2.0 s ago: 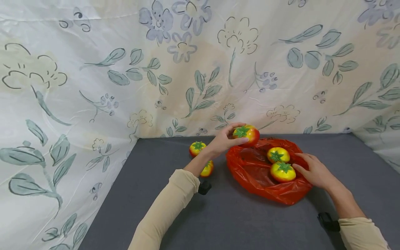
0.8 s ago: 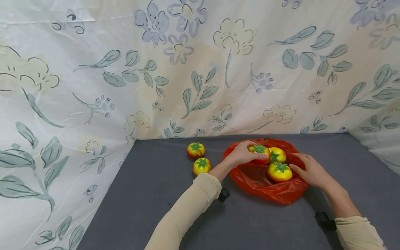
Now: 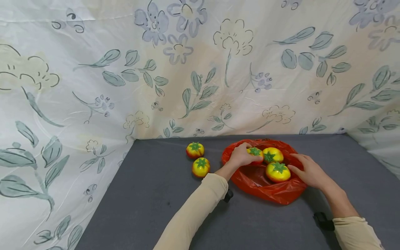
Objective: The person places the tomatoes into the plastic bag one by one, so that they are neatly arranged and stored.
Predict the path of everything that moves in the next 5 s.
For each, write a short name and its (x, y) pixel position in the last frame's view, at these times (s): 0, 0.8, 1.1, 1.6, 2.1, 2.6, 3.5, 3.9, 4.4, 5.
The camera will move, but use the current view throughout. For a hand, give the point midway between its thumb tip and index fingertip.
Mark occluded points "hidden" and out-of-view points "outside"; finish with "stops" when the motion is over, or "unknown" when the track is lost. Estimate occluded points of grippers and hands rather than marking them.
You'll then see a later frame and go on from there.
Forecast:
left hand: (258, 153) (257, 151) (257, 151) (256, 150) (257, 150) (258, 145) (257, 133) (249, 120) (225, 117) (211, 131)

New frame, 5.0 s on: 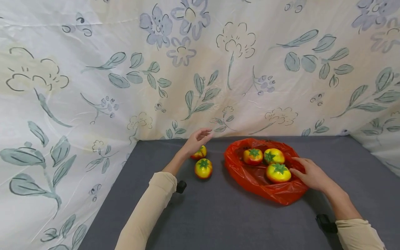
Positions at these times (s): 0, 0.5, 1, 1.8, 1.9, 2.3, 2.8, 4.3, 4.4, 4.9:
yellow-red tomato: (203, 169) (203, 169) (203, 169) (204, 170) (204, 170) (204, 170) (201, 162) (237, 143) (242, 143) (260, 152)
left hand: (213, 133) (209, 148) (209, 158) (209, 166) (209, 166) (208, 167) (205, 159) (241, 138) (245, 138) (264, 147)

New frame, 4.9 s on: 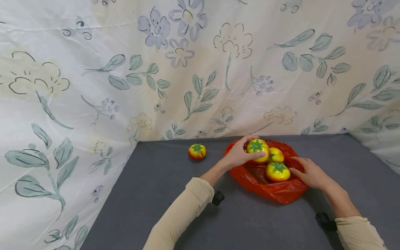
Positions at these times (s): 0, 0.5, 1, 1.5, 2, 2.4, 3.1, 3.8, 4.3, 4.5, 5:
yellow-red tomato: (258, 151) (259, 156) (257, 163) (257, 168) (257, 171) stops
left hand: (262, 145) (265, 151) (263, 158) (263, 164) (263, 167) (263, 171) (260, 164) (246, 146) (232, 134) (222, 129) (203, 126)

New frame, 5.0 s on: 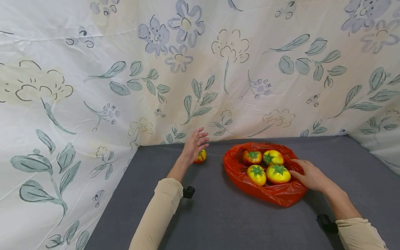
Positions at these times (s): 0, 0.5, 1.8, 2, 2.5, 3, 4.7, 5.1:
yellow-red tomato: (199, 156) (199, 156) (199, 156) (200, 156) (200, 156) (198, 154) (229, 143) (239, 145)
left hand: (203, 129) (188, 134) (200, 151) (201, 153) (201, 153) (200, 152) (230, 141) (240, 142)

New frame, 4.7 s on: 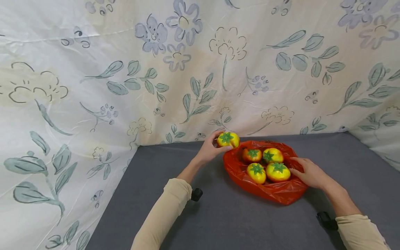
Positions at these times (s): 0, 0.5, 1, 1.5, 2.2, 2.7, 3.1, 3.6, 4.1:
yellow-red tomato: (228, 141) (238, 143) (252, 151) (254, 158) (246, 159) (241, 159) (239, 161) (238, 162) (238, 164)
left hand: (229, 139) (239, 140) (254, 149) (256, 157) (249, 158) (244, 157) (242, 159) (241, 161) (241, 163)

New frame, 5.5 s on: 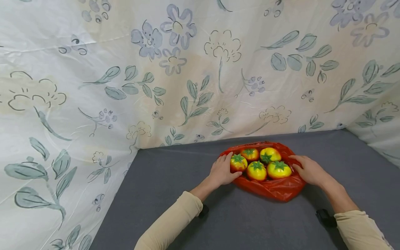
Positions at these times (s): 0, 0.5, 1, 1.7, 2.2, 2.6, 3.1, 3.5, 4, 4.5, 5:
left hand: (239, 163) (236, 161) (235, 157) (237, 159) (236, 163) (233, 163) (231, 165) (231, 164) (232, 164) (231, 161) (226, 154)

